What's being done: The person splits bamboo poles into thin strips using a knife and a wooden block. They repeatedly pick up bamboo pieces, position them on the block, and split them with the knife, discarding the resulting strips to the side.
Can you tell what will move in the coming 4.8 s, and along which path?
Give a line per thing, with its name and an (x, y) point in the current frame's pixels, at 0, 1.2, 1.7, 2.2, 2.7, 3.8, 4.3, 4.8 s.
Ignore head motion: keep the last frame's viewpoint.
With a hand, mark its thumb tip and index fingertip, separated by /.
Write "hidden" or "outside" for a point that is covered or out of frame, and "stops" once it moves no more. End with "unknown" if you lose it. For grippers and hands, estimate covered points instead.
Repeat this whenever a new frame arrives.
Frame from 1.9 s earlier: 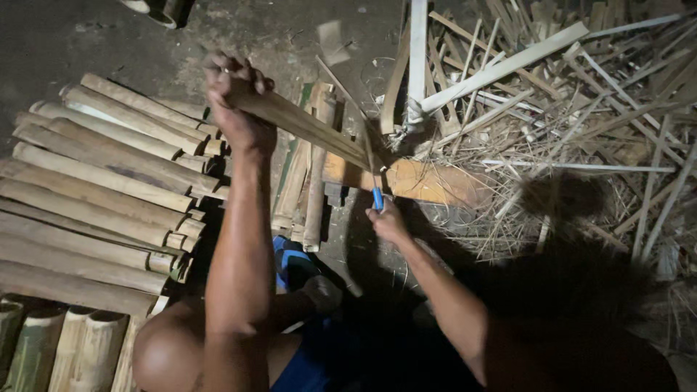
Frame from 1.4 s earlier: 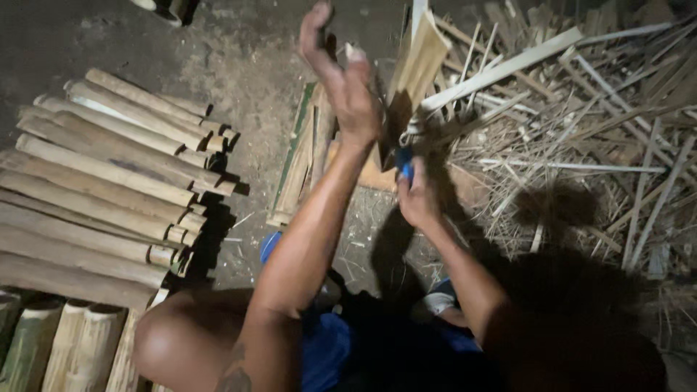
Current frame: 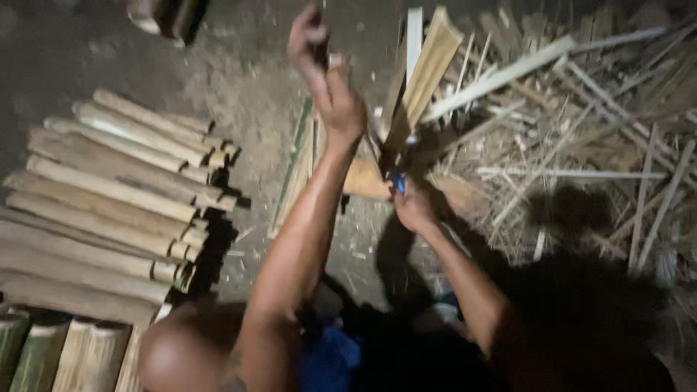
machete with blue handle: (379, 155) (416, 119) (464, 133) (402, 161) (373, 187) (371, 168) (377, 173) (363, 145)
wide pale bamboo slat: (357, 114) (362, 116) (341, 116) (351, 153) (352, 172) (354, 168) (362, 167) (350, 140)
broad split-off bamboo strip: (425, 76) (433, 69) (503, 88) (592, 112) stops
left hand: (336, 54)/(321, 27) (335, 44)/(313, 13) (287, 64)/(303, 47) (330, 121)/(321, 114) (347, 160)/(338, 151) (363, 152)/(343, 128) (370, 139)/(350, 121) (349, 111)/(327, 113)
right hand: (394, 182)/(403, 174) (404, 186)/(404, 182) (465, 193)/(471, 194) (418, 223)/(417, 218) (399, 241)/(397, 228) (400, 228)/(392, 240) (399, 219)/(398, 237) (384, 210)/(384, 216)

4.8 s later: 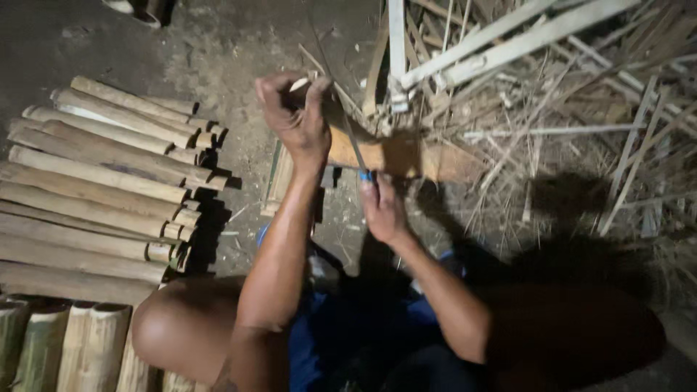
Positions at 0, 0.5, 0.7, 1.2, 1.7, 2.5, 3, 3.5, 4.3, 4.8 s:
machete with blue handle: (346, 120) (442, 181) (486, 173) (491, 171) (331, 129) (394, 152) (367, 127) (376, 138) (360, 150) (251, 200)
wide pale bamboo slat: (325, 109) (289, 105) (305, 78) (386, 103) (332, 144) (327, 135) (343, 116) (336, 104) (225, 69) (110, 194)
left hand: (322, 80)/(301, 83) (327, 121)/(316, 106) (314, 102)/(293, 83) (405, 122)/(398, 117) (284, 118)/(298, 104) (271, 99)/(296, 100) (351, 106)/(318, 76) (340, 75)/(287, 56) (272, 101)/(247, 102) (186, 199)/(164, 219)
right hand: (371, 183)/(372, 190) (431, 195)/(435, 210) (493, 189)/(497, 194) (482, 207)/(482, 207) (373, 209)/(374, 210) (407, 191)/(409, 204) (393, 193)/(389, 206) (394, 178)/(393, 186) (377, 184)/(381, 203) (284, 217)/(294, 230)

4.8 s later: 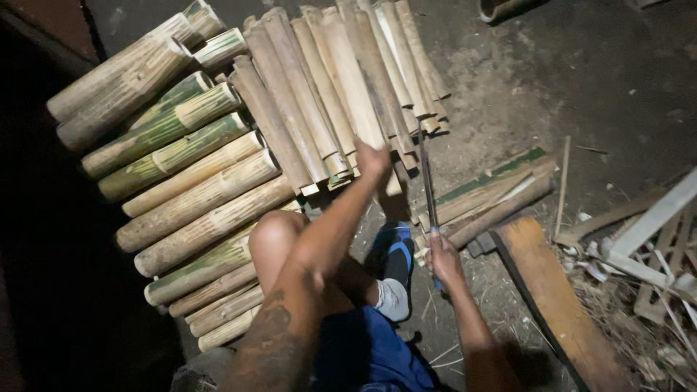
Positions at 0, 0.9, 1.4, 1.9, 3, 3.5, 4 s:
machete with blue handle: (429, 196) (520, 237) (607, 287) outside outside outside outside
wide pale bamboo slat: (357, 93) (374, 85) stops
narrow brown bamboo slat: (495, 215) (497, 212) (592, 164) outside outside outside outside
left hand: (391, 147)/(362, 141) (473, 227)/(471, 221) (546, 227)/(534, 197) (645, 328)/(696, 290) (638, 377)/outside (660, 387)/outside (686, 390)/outside
right hand: (437, 234)/(430, 250) (495, 285)/(495, 291) (551, 324)/(542, 330) outside outside outside outside

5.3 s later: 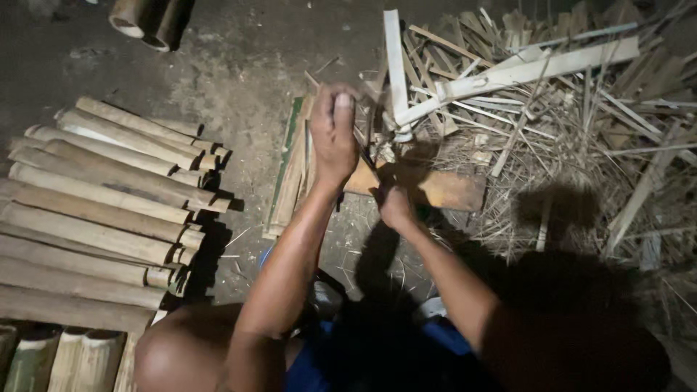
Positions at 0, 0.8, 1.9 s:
machete with blue handle: (363, 155) (379, 176) (392, 190)
narrow brown bamboo slat: (354, 125) (367, 132) (317, 141)
thin split-off bamboo strip: hidden (431, 106) (471, 101)
left hand: (340, 98)/(348, 92) (368, 101)/(358, 73) (271, 98)/(263, 82)
right hand: (378, 189)/(389, 190) (382, 202)/(388, 193) (415, 240)/(416, 217)

